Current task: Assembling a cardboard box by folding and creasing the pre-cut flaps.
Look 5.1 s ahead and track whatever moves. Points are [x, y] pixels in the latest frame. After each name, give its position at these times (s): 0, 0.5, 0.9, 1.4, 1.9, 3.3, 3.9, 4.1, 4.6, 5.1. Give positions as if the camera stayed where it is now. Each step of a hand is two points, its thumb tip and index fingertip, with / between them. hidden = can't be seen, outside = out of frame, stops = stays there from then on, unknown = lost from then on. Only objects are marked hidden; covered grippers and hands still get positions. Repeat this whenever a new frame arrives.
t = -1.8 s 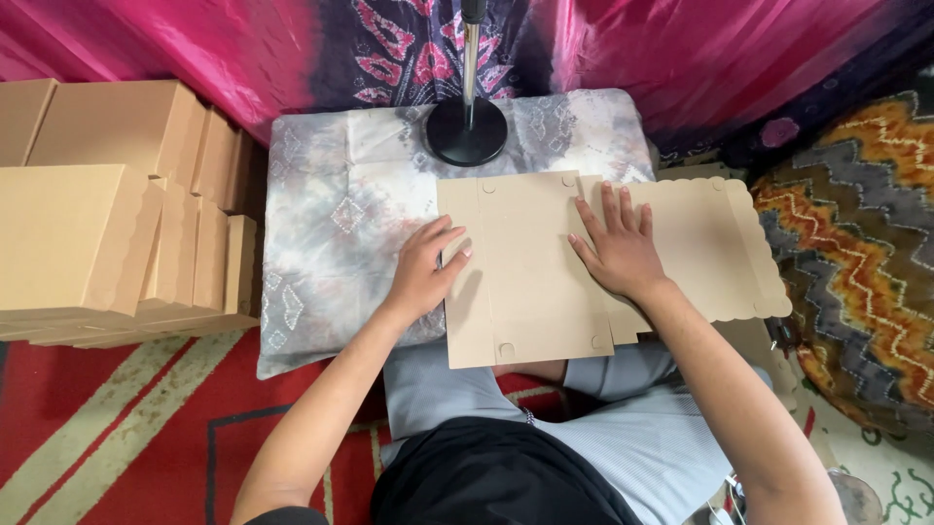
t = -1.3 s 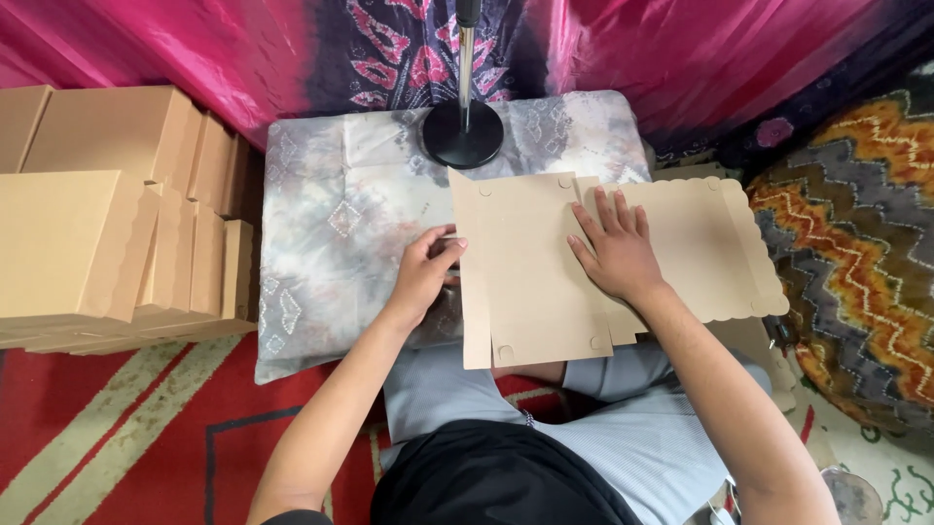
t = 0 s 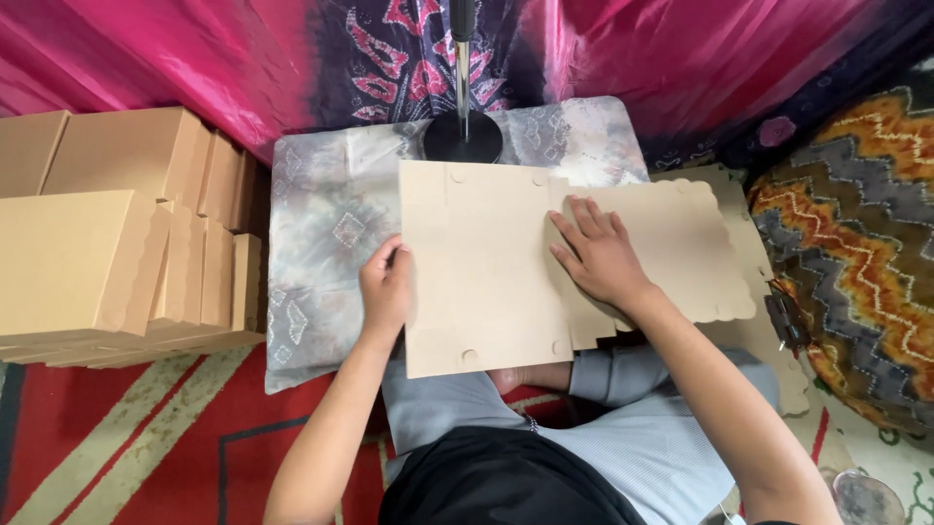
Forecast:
flat die-cut cardboard box blank: [572, 262] [534, 261] stops
left hand: [407, 251]/[413, 239] [437, 235]/[440, 216] [511, 198]/[515, 185] stops
right hand: [552, 247]/[551, 216] [508, 245]/[511, 215] [513, 240]/[517, 209] [516, 244]/[524, 214] [553, 310]/[559, 279] [554, 320]/[558, 286] [567, 329]/[567, 294] [568, 321]/[567, 294] [546, 294]/[546, 266] [525, 248]/[529, 224]

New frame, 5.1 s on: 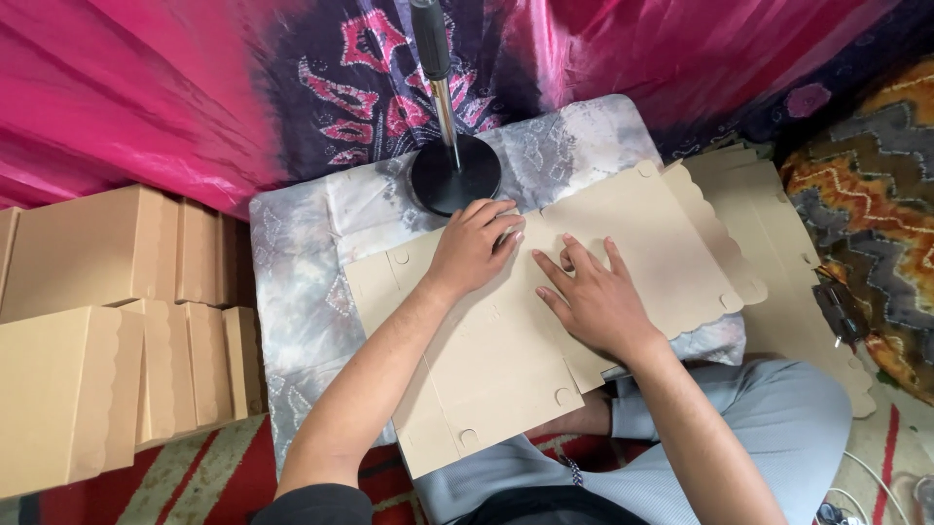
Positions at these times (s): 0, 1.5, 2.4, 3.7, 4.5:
left hand: [518, 237]/[521, 222] [521, 254]/[521, 227] [546, 315]/[552, 251] [517, 256]/[513, 218] [490, 221]/[502, 206]
right hand: [539, 291]/[540, 260] [558, 369]/[555, 344] [562, 380]/[559, 352] [528, 325]/[527, 294] [499, 252]/[496, 229]

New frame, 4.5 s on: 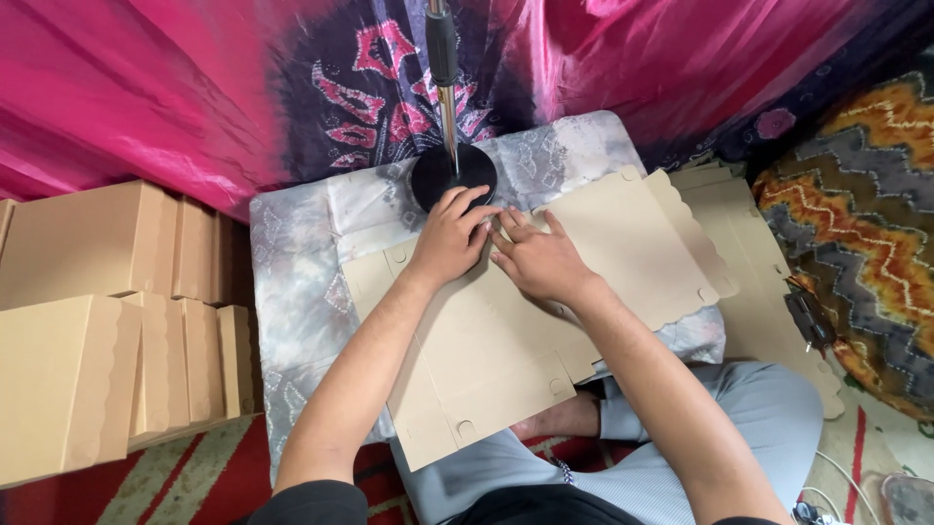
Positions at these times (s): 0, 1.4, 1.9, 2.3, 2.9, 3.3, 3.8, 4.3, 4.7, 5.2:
right hand: [495, 256]/[491, 235] [493, 255]/[493, 228] [523, 307]/[517, 281] [546, 351]/[539, 327] [542, 357]/[539, 324] [509, 306]/[510, 276] [493, 254]/[490, 229] [512, 303]/[513, 274] [541, 350]/[538, 323] [518, 313]/[520, 288]

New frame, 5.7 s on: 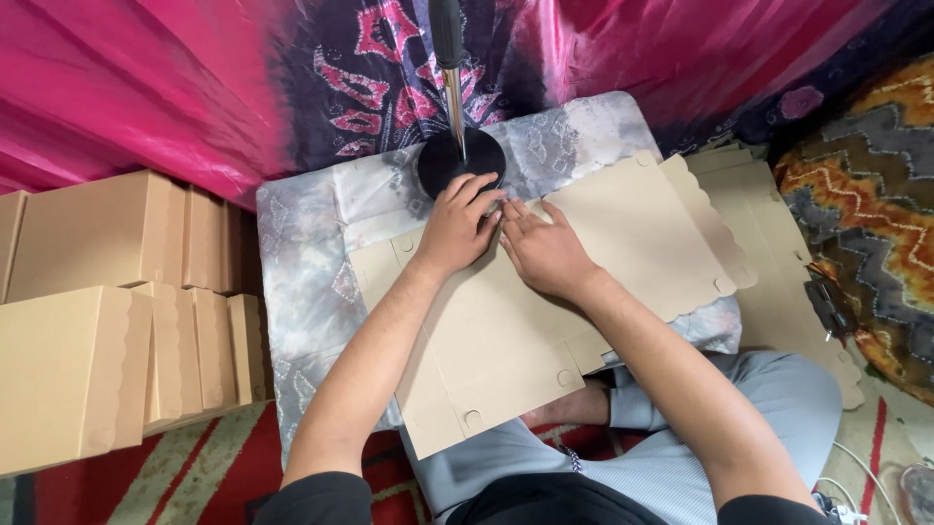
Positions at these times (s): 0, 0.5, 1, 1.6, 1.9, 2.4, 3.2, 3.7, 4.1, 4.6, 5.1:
right hand: [500, 239]/[505, 224] [508, 258]/[508, 229] [543, 302]/[532, 275] [540, 298]/[534, 266] [521, 260]/[509, 224] [507, 234]/[504, 204] [531, 283]/[516, 254] [544, 259]/[537, 227] [554, 253]/[555, 219] [549, 253]/[545, 219] [573, 231]/[582, 198]

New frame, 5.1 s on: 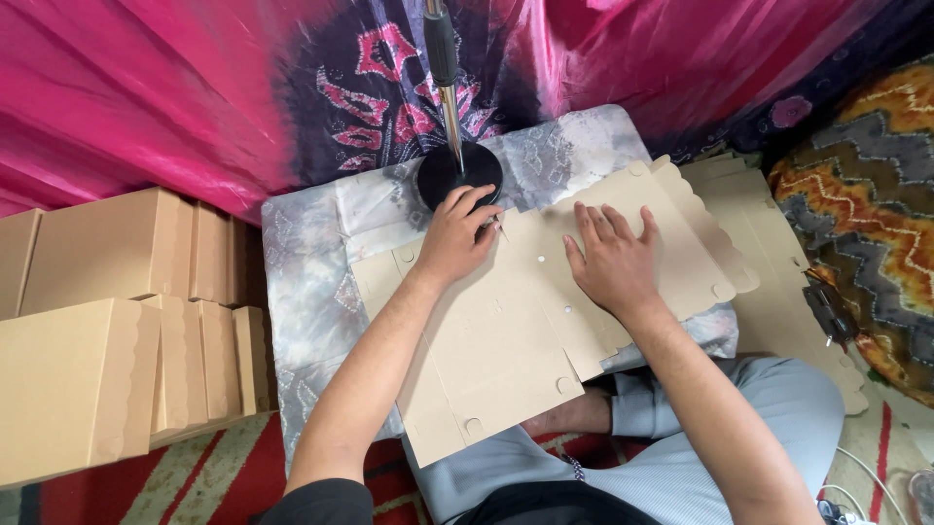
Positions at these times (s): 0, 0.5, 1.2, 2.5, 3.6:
right hand: [569, 239]/[578, 207] [592, 222]/[619, 185] [562, 250]/[562, 207] [568, 236]/[585, 195] [575, 237]/[586, 197]

